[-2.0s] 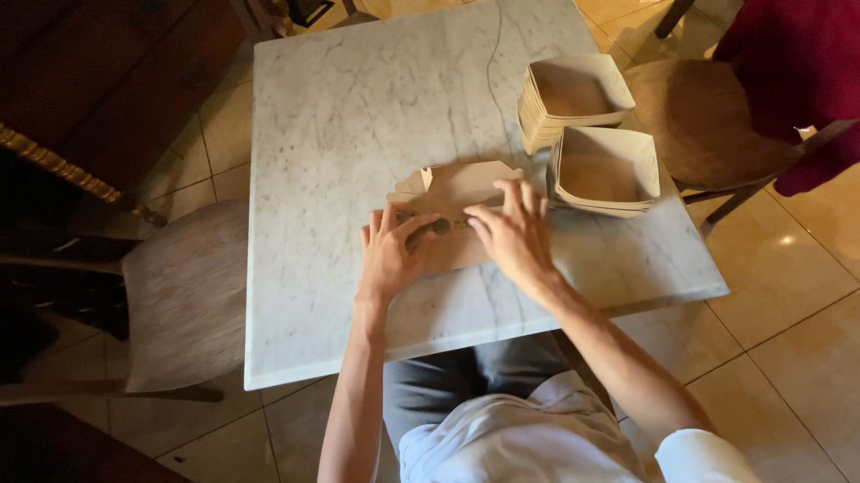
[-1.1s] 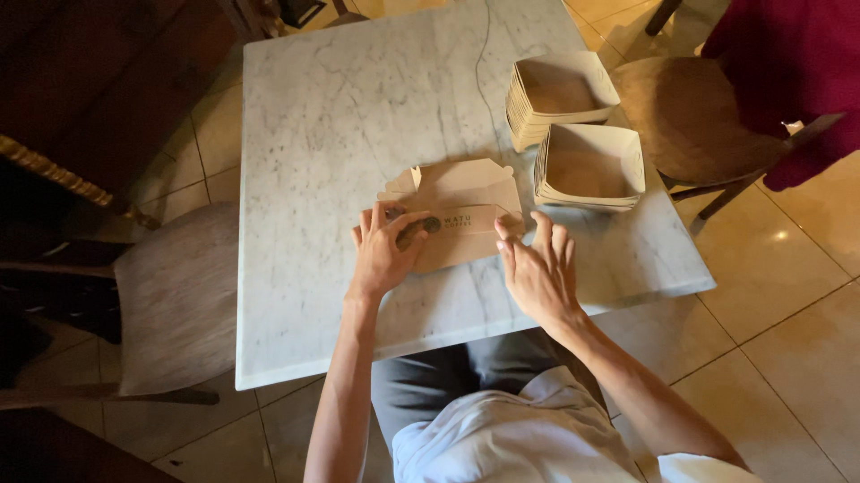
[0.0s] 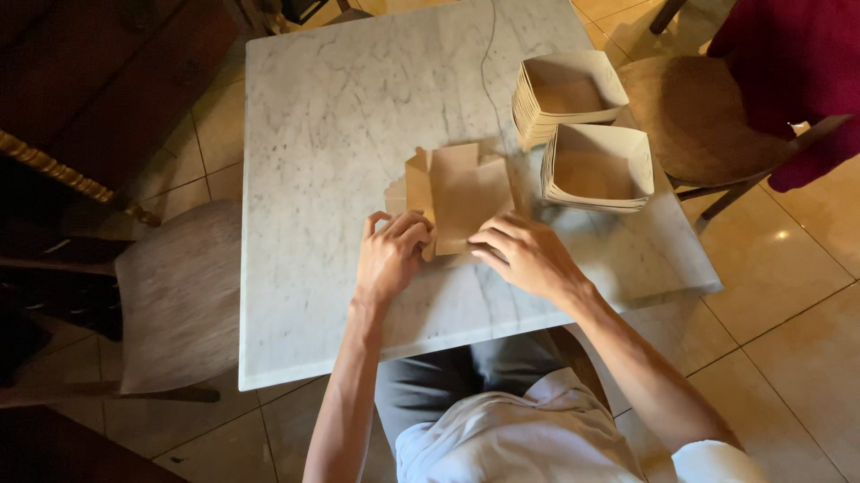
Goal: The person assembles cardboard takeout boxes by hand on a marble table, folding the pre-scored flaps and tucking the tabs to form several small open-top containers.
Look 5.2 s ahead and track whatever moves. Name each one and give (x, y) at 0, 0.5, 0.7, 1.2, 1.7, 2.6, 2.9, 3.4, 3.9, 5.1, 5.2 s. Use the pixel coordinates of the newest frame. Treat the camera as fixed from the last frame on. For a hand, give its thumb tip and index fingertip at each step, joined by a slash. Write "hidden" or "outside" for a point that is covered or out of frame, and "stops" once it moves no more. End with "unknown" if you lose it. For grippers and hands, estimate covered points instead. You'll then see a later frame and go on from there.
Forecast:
left hand: (422, 238)/(423, 248) (430, 244)/(443, 237) (434, 247)/(443, 235) (436, 249)/(438, 241) (433, 280)/(429, 228) (424, 223)/(419, 221) (414, 225)/(414, 208) (425, 240)/(424, 221) (447, 230)/(453, 204) (479, 246)/(473, 231) (480, 249)/(482, 232)
right hand: (480, 253)/(478, 244) (469, 216)/(472, 211) (469, 219)/(471, 200) (492, 238)/(488, 236) (462, 233)/(453, 203) (462, 271)/(449, 256) (451, 273)/(442, 249) (445, 275)/(445, 252) (506, 253)/(500, 221) (504, 219)/(506, 222) (504, 213)/(505, 214)

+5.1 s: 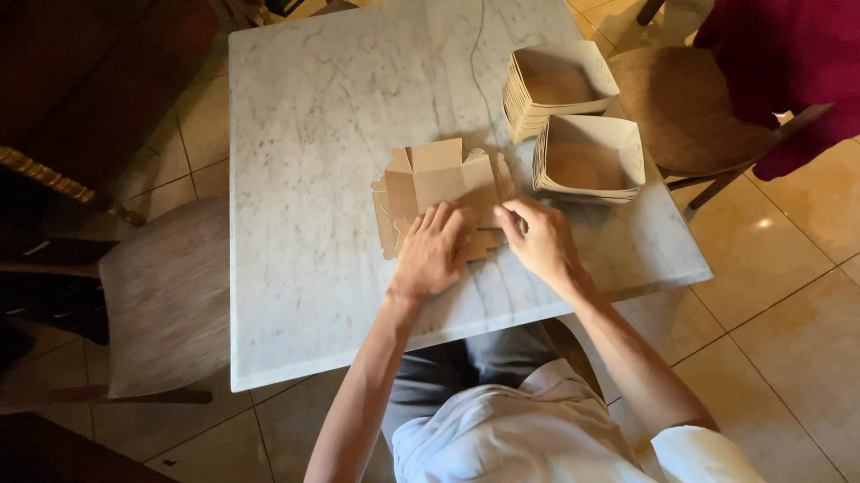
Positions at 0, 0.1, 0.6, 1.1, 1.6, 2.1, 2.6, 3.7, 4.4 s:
brown cardboard takeout box: (441, 190) (441, 190) (441, 191) (440, 190) (435, 191) (448, 172) (455, 164) (457, 179) (452, 187)
left hand: (472, 241)/(466, 226) (473, 243)/(475, 226) (472, 242)/(472, 235) (487, 248)/(483, 212) (455, 241)/(455, 229) (442, 185)/(445, 188) (457, 170)/(456, 175) (463, 184)/(460, 193) (443, 183)/(444, 184)
right hand: (496, 212)/(498, 216) (496, 207)/(497, 208) (505, 244)/(496, 237) (504, 242)/(508, 228) (499, 233)/(503, 227) (479, 193)/(481, 191) (480, 176)/(479, 168) (471, 206)/(477, 188) (466, 210)/(467, 182)

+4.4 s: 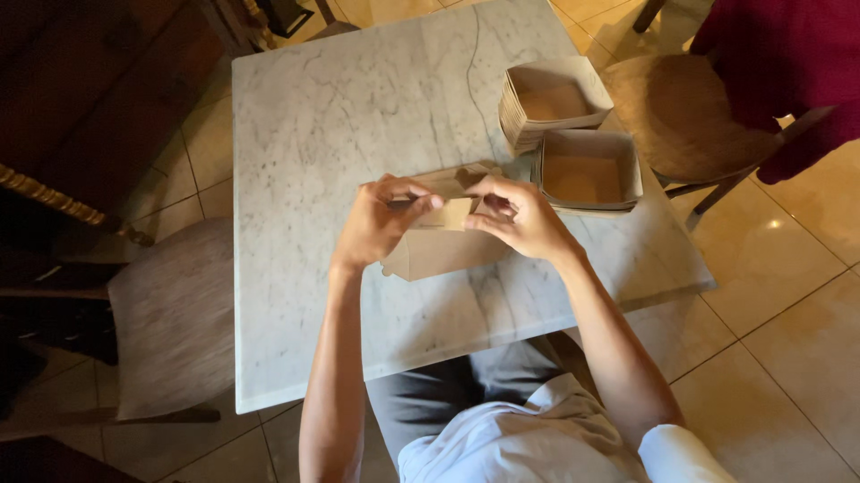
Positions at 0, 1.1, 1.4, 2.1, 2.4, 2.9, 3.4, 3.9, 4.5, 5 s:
brown cardboard takeout box: (449, 204) (451, 196) (453, 211) (458, 196) (465, 199) (463, 202) (459, 205) (462, 205) (463, 199) (472, 187)
left hand: (439, 201)/(440, 202) (404, 200)/(397, 200) (449, 215)/(444, 209) (437, 200)/(441, 215) (453, 194)/(445, 207) (455, 196)/(448, 194) (449, 212)/(453, 175) (447, 199)/(449, 175) (453, 189)/(454, 194) (462, 178)/(464, 183)
right hand: (463, 226)/(463, 198) (476, 197)/(487, 146) (454, 239)/(464, 178) (468, 189)/(468, 182) (474, 183)/(460, 179) (477, 185)/(479, 199) (474, 185)/(475, 204) (477, 189)/(478, 202) (471, 189)/(470, 158) (528, 165)/(529, 164)

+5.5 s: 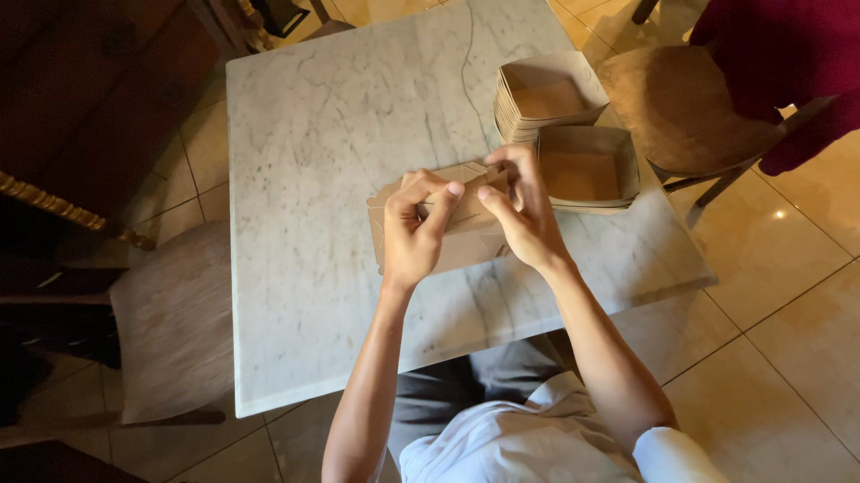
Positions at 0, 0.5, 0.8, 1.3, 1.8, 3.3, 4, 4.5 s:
left hand: (458, 185)/(462, 203) (455, 189)/(458, 210) (458, 193)/(455, 218) (450, 186)/(451, 209) (462, 198)/(452, 222) (400, 195)/(419, 165) (406, 182)/(375, 146) (419, 197)/(429, 201)
right hand: (482, 189)/(492, 164) (469, 199)/(470, 196) (470, 202)/(483, 211) (480, 205)/(475, 200) (473, 199)/(480, 211) (478, 199)/(472, 191) (475, 220)/(477, 163) (484, 193)/(477, 184)

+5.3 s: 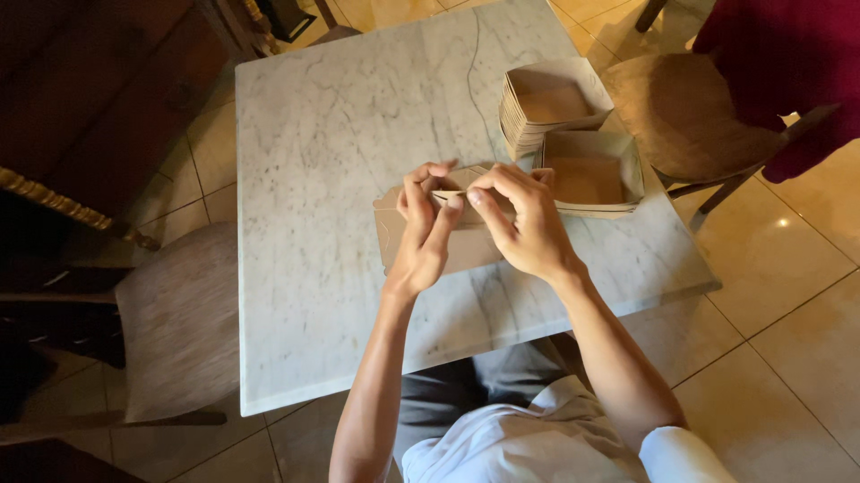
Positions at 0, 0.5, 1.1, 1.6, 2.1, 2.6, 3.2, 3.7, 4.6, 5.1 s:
brown cardboard takeout box: (466, 205) (465, 213) (464, 214) (438, 168) (435, 203) (539, 152) (595, 158) (591, 156) (595, 161) (590, 175)
left hand: (455, 201)/(445, 183) (457, 221)/(453, 189) (451, 203)/(446, 187) (394, 225)/(364, 191) (410, 204)/(397, 179) (508, 264)/(477, 190) (465, 267)/(468, 236) (464, 268)/(469, 236) (466, 273)/(468, 239) (421, 235)/(396, 199)
right hand: (472, 193)/(467, 201) (473, 195)/(479, 212) (471, 208)/(471, 210) (477, 217)/(474, 211) (483, 243)/(481, 241) (549, 216)/(533, 111) (619, 191)/(591, 114) (608, 194)/(587, 109) (532, 152)/(593, 109) (542, 145)/(598, 104)

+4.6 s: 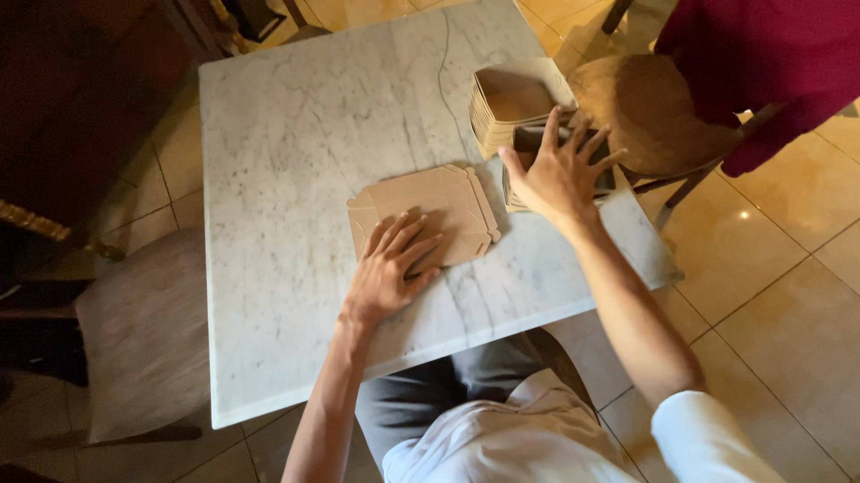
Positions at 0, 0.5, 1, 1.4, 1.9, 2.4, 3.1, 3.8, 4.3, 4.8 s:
flat brown cardboard box blank: (422, 217) (422, 217) (417, 230) (414, 233) (417, 228) (415, 226) (420, 223) (415, 223) stops
left hand: (440, 272)/(441, 238) (393, 234)/(367, 199) (388, 257)/(356, 214) (411, 268)/(392, 220) (429, 279)/(422, 260) (398, 251)/(396, 248) (396, 259)/(395, 242) (413, 264)/(418, 253) (374, 259)/(388, 252) (397, 252)/(394, 245)
right hand: (501, 150)/(559, 108) (510, 143)/(562, 102) (434, 237)/(464, 198) (447, 268)/(428, 237) (433, 277)/(427, 265) (428, 236)/(423, 222) (465, 259)/(466, 230) (437, 266)/(442, 276) (441, 267)/(432, 256) (431, 234)/(428, 208)

